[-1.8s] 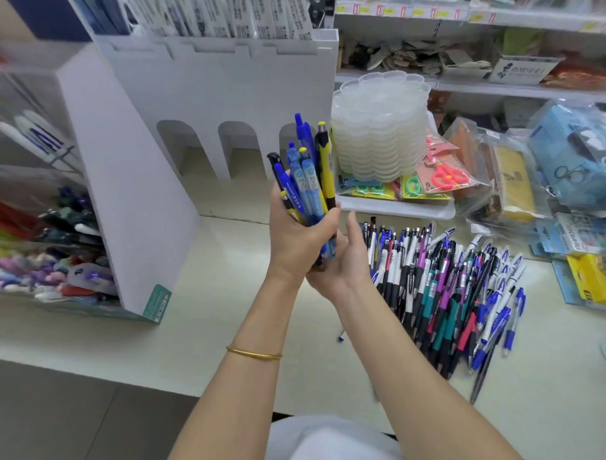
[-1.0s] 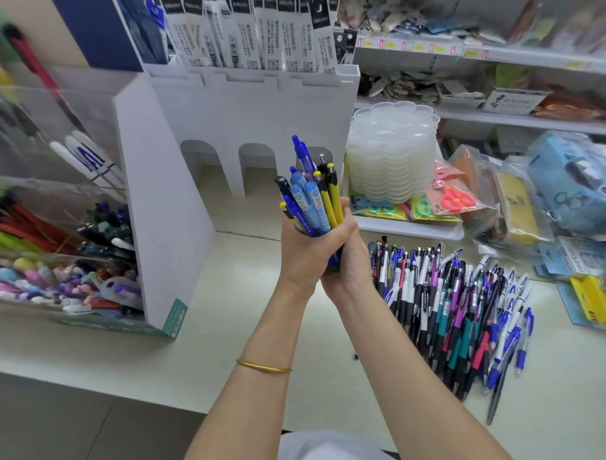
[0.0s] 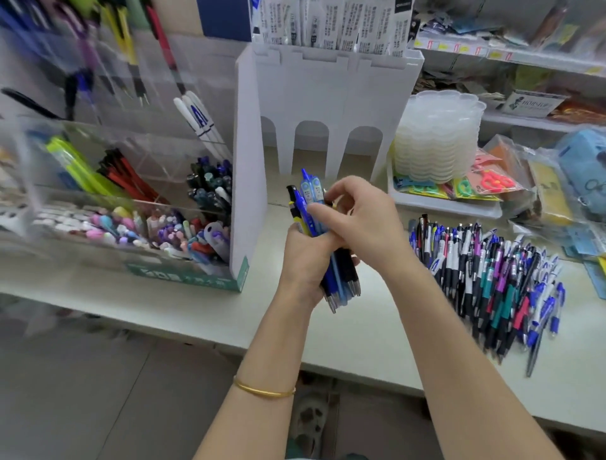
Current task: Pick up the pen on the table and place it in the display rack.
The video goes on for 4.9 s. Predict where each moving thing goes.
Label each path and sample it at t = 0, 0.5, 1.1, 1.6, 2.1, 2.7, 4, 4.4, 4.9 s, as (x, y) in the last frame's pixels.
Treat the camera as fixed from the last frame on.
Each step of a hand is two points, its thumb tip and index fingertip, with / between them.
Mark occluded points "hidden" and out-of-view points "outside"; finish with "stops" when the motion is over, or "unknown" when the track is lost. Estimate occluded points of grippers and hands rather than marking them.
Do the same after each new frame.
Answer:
light blue pens: (324, 237) (197, 352) (50, 237) (56, 219) (68, 214) (72, 202) (55, 192) (38, 196) (11, 171)
yellow and black pens: (345, 266) (219, 357) (30, 252) (47, 241) (61, 232) hidden (38, 203) (18, 214) outside
translucent blue pens: hidden hidden hidden hidden hidden hidden (16, 203) outside outside
blue pens with rubber grips: (313, 242) (163, 351) outside (28, 213) (38, 213) (39, 214) (12, 214) outside outside
left hand: (354, 229)/(341, 214) (208, 319)/(211, 321) (9, 197)/(41, 210) (17, 172)/(70, 185) (39, 181)/(70, 180) (21, 162)/(77, 174) (25, 190)/(49, 181) (14, 204)/(31, 192) outside
right hand: (307, 201)/(325, 199) (134, 294)/(180, 277) (28, 179)/(33, 181) outside/(33, 168) (9, 150)/(45, 157) (36, 143)/(46, 153) outside outside outside

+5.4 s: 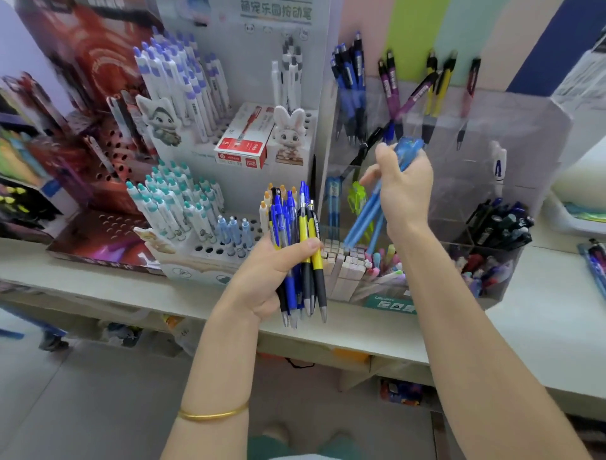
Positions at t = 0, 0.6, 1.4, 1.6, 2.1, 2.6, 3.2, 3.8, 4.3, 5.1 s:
light blue pens: (376, 199) (344, 177) (332, 202) stops
yellow and black pens: (312, 258) (298, 250) (301, 253) (320, 256) (384, 256) (435, 234) (459, 222) (478, 215) (485, 206) (491, 204)
black pen: (282, 256) (268, 244) (270, 248) (288, 250) (345, 231) (402, 211) (407, 211) (413, 207) (428, 201) (411, 197)
translucent blue pens: (298, 242) (286, 233) (290, 233) (309, 236) (371, 238) (424, 206) (432, 201) (438, 197) (452, 195) (428, 184)
blue pens with rubber grips: (286, 261) (271, 253) (274, 253) (291, 255) (355, 258) (408, 237) (412, 236) (420, 242) (437, 236) (422, 221)
left hand: (319, 242)/(319, 234) (304, 237)/(306, 227) (304, 241)/(313, 225) (327, 246)/(330, 231) (395, 246)/(399, 235) (447, 219)/(453, 206) (447, 220)/(449, 204) (470, 227)/(442, 207) (479, 212)/(473, 209) (441, 200)/(430, 195)
right hand: (383, 146)/(385, 159) (326, 153)/(340, 167) (340, 176)/(350, 160) (342, 174)/(335, 165) (402, 178)/(382, 182) (438, 194)/(434, 209) (444, 187)/(454, 199) (442, 190)/(462, 205) (456, 193)/(475, 200) (463, 169)/(478, 169)

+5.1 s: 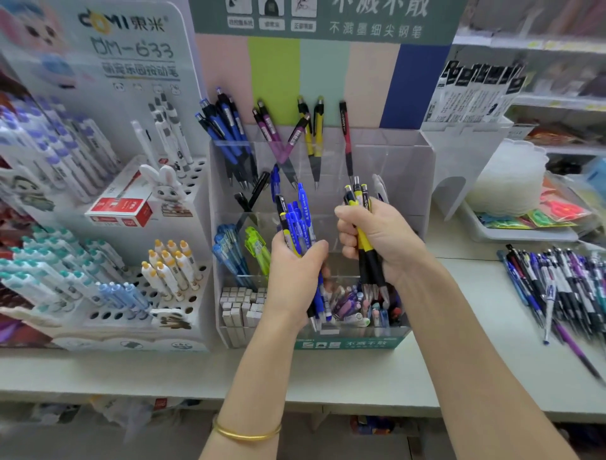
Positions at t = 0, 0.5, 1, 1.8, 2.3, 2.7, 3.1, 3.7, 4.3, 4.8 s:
yellow and black pens: (365, 242) (323, 174) (345, 143) (375, 65) (326, 101) (314, 135) (310, 144) stops
white pen with blue trim: hidden hidden hidden (305, 232) (298, 224) (296, 226) (293, 227) (291, 227) (292, 231) (291, 232)
black pen: (291, 242) (296, 195) (311, 187) (278, 181) (265, 175) (262, 178) (257, 176) stops
translucent blue pens: (306, 228) (309, 210) (330, 188) (298, 183) (285, 176) (283, 175) (280, 175) stops
blue pens with rubber grips: (305, 266) (315, 236) (325, 207) (291, 209) (281, 205) (279, 206) (275, 206) (272, 206) (274, 209) (273, 211)
left hand: (322, 242)/(309, 239) (316, 223)/(304, 204) (330, 219)/(323, 192) (312, 190)/(303, 182) (302, 180)/(291, 175) (299, 182)/(289, 177) (297, 181)/(286, 175) (295, 180)/(284, 174) (295, 183)/(285, 176) (295, 185)/(284, 180)
right hand: (333, 210)/(343, 211) (280, 190)/(305, 177) (314, 131)/(334, 135) (378, 33)/(380, 46) (314, 78)/(325, 75) (308, 110)/(331, 100) (299, 108)/(323, 100) (295, 127)/(324, 115) (286, 119)/(316, 103) (288, 120)/(320, 100)

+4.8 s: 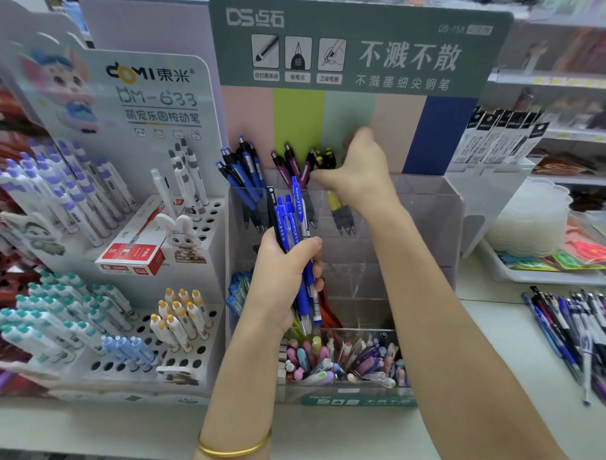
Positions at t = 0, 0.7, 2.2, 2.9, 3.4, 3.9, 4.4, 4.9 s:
purple and black pen: hidden hidden (363, 279) (299, 176) (296, 182) stops
white pen with blue trim: (313, 289) (342, 284) (378, 308) (326, 279) (340, 289) (435, 245) (449, 236) (414, 256)
black pen: (276, 230) (306, 254) (333, 279) (308, 266) (292, 257) (327, 273) (346, 268) (365, 269)
translucent blue pens: (302, 232) (330, 264) (355, 301) (308, 274) (323, 275) (348, 293) (371, 288) (375, 273)
blue pens with rubber grips: (294, 266) (318, 291) (340, 313) (295, 292) (307, 298) (336, 312) (356, 310) (362, 281)
left hand: (318, 238)/(307, 234) (352, 277)/(356, 262) (381, 310)/(388, 287) (331, 275)/(336, 252) (344, 282)/(345, 252) (363, 291)/(360, 275) (389, 290)/(384, 270) (382, 282)/(375, 264)
right hand: (310, 168)/(343, 147) (335, 229)/(335, 234) (360, 251)/(364, 250) (295, 144)/(297, 133) (338, 215)/(349, 205) (452, 207)/(448, 215) (445, 206)/(450, 211) (408, 222)/(412, 216)

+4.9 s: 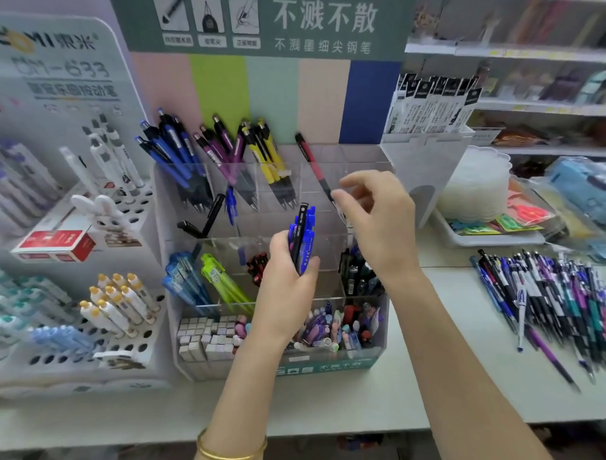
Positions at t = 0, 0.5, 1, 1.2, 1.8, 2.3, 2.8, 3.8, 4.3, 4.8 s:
black pen: (298, 239) (261, 189) (200, 204) (196, 221) (170, 218) (169, 207) stops
translucent blue pens: (308, 242) (243, 257) (164, 275) (159, 274) (114, 281) (128, 278) (192, 262) (245, 176) (205, 221) (205, 221)
blue pens with rubber grips: (295, 251) (237, 267) (167, 295) (163, 300) (125, 314) (134, 310) (184, 291) (203, 289) (193, 286) (210, 279)
left hand: (316, 251)/(307, 234) (255, 270)/(250, 256) (195, 269)/(182, 255) (193, 267)/(183, 259) (155, 272)/(161, 253) (164, 282)/(177, 252) (225, 271)/(234, 253) (233, 267)/(233, 255) (219, 260)/(225, 258) (237, 255)/(245, 255)
right hand: (333, 189)/(338, 183) (289, 142)/(287, 147) (212, 162)/(214, 161) (196, 203)/(212, 209) (171, 202)/(182, 199) (188, 207)/(185, 196) (198, 240)/(208, 244) (256, 152)/(264, 160) (234, 197)/(238, 188) (211, 239)/(220, 245)

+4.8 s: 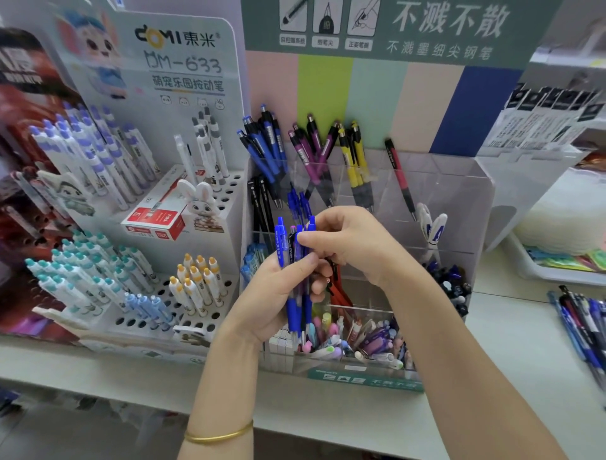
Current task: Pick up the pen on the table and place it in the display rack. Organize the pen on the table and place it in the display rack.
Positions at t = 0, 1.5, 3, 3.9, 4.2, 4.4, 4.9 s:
blue pens with rubber grips: (294, 275) (324, 186) (311, 221) (311, 221) (311, 221) (311, 221) hidden
purple and black pen: (300, 285) (274, 264) (281, 247) (312, 151) (305, 160) (305, 160) hidden
left hand: (323, 255)/(328, 256) (276, 235)/(292, 241) (281, 222)/(284, 211) (288, 199)/(289, 186) (336, 209)/(340, 196) (431, 253)/(438, 241) outside
right hand: (297, 236)/(303, 243) (316, 154)/(326, 147) (306, 201)/(308, 187) (295, 135)/(317, 125) (346, 145)/(364, 143) (452, 230)/(456, 229) outside

